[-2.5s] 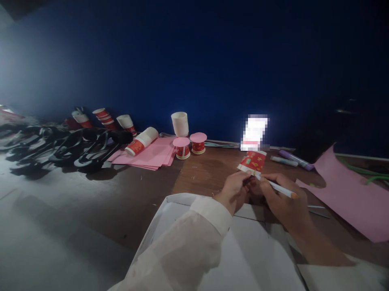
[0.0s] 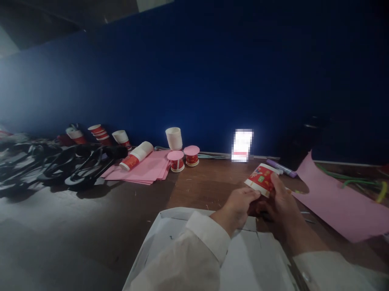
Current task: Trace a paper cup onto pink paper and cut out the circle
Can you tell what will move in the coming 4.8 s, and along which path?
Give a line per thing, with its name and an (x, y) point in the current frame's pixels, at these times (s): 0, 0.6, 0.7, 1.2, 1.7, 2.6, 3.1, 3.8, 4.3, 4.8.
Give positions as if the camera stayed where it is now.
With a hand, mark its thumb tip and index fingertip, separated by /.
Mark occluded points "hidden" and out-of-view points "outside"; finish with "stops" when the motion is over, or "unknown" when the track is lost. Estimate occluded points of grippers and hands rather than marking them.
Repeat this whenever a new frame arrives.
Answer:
red patterned paper cup piece: (262, 179) (261, 180) (260, 180) (249, 176) stops
white marker with orange end: hidden (290, 192) (291, 192) (283, 195) (279, 195) (275, 195) stops
left hand: (265, 191)/(263, 193) (258, 188)/(256, 189) (257, 188)/(254, 189) (253, 187)/(251, 189) (257, 187)/(251, 192) (257, 185)/(251, 191) (258, 184)/(251, 192) (257, 186)/(252, 192) stops

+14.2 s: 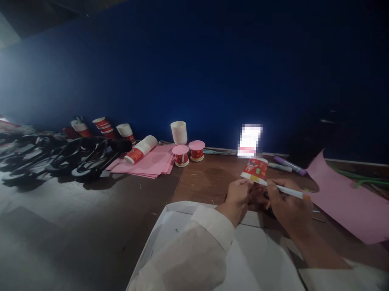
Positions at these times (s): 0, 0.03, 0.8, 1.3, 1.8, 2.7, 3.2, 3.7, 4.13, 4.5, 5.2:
red patterned paper cup piece: (255, 170) (255, 170) (256, 171) (255, 171) (255, 170) (253, 168) (238, 166) (239, 166) (240, 166) stops
white marker with orange end: (286, 190) (286, 190) (288, 190) (287, 191) (286, 190) (286, 190) (261, 161) (253, 154) (258, 154) (272, 159) (272, 187)
left hand: (259, 180)/(257, 183) (259, 180)/(257, 183) (260, 180)/(257, 183) (259, 180)/(257, 182) (256, 181)/(254, 181) (254, 180)/(254, 181) (242, 173)/(241, 176) (243, 171)/(242, 179) (244, 172)/(243, 179) (245, 173)/(243, 178) (247, 173)/(244, 178)
right hand: (269, 182)/(267, 183) (269, 182)/(267, 183) (271, 180)/(270, 182) (269, 181)/(268, 183) (269, 181)/(269, 183) (268, 180)/(268, 182) (254, 159)/(252, 150) (249, 157)/(247, 148) (254, 156)/(252, 148) (265, 154)/(268, 144) (256, 178)/(254, 178)

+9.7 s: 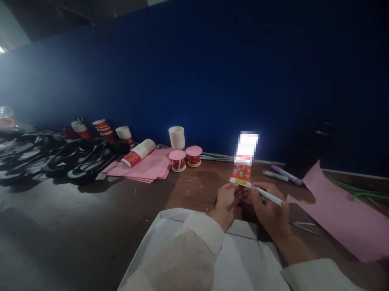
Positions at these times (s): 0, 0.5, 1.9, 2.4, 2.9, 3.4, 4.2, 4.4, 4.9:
white marker with orange end: (269, 196) (269, 195) (271, 196) (273, 195) (274, 196) (274, 195) (274, 196) (274, 196) (277, 196)

